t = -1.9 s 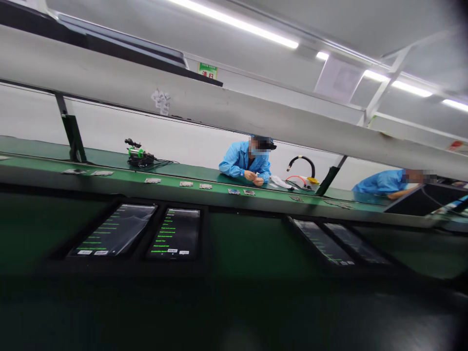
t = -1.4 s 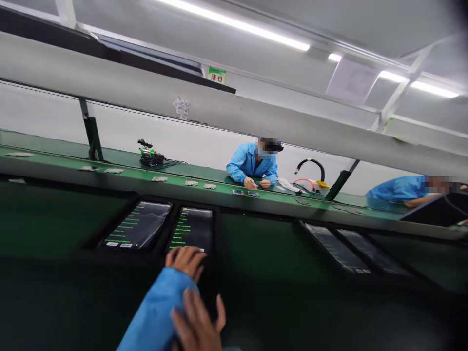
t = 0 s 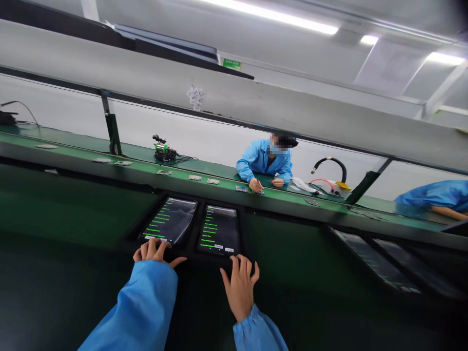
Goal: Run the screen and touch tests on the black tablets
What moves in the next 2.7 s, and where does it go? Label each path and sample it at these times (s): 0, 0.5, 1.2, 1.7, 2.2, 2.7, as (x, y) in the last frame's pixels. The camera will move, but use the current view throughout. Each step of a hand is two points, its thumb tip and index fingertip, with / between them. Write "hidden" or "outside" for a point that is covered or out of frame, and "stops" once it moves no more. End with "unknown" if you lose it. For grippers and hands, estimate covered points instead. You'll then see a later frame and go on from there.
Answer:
black tablet: (170, 221) (176, 223) (185, 225) (191, 226) (191, 229) (176, 274)
black tablet: (220, 230) (227, 231) (235, 233) (242, 235) (246, 239) (252, 274)
left hand: (180, 255)/(170, 248) (181, 255)/(171, 248) (180, 255)/(171, 248) (180, 256)/(174, 248) (182, 254)/(174, 248) (165, 319)/(159, 313)
right hand: (226, 266)/(231, 258) (227, 266)/(230, 258) (229, 265)/(230, 259) (231, 265)/(231, 260) (233, 270)/(236, 265) (241, 335)/(244, 323)

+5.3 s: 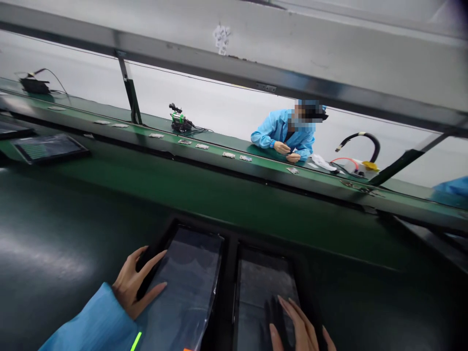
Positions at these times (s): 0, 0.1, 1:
left hand: (160, 278)/(163, 252) (161, 279)/(163, 254) (171, 269)/(176, 256)

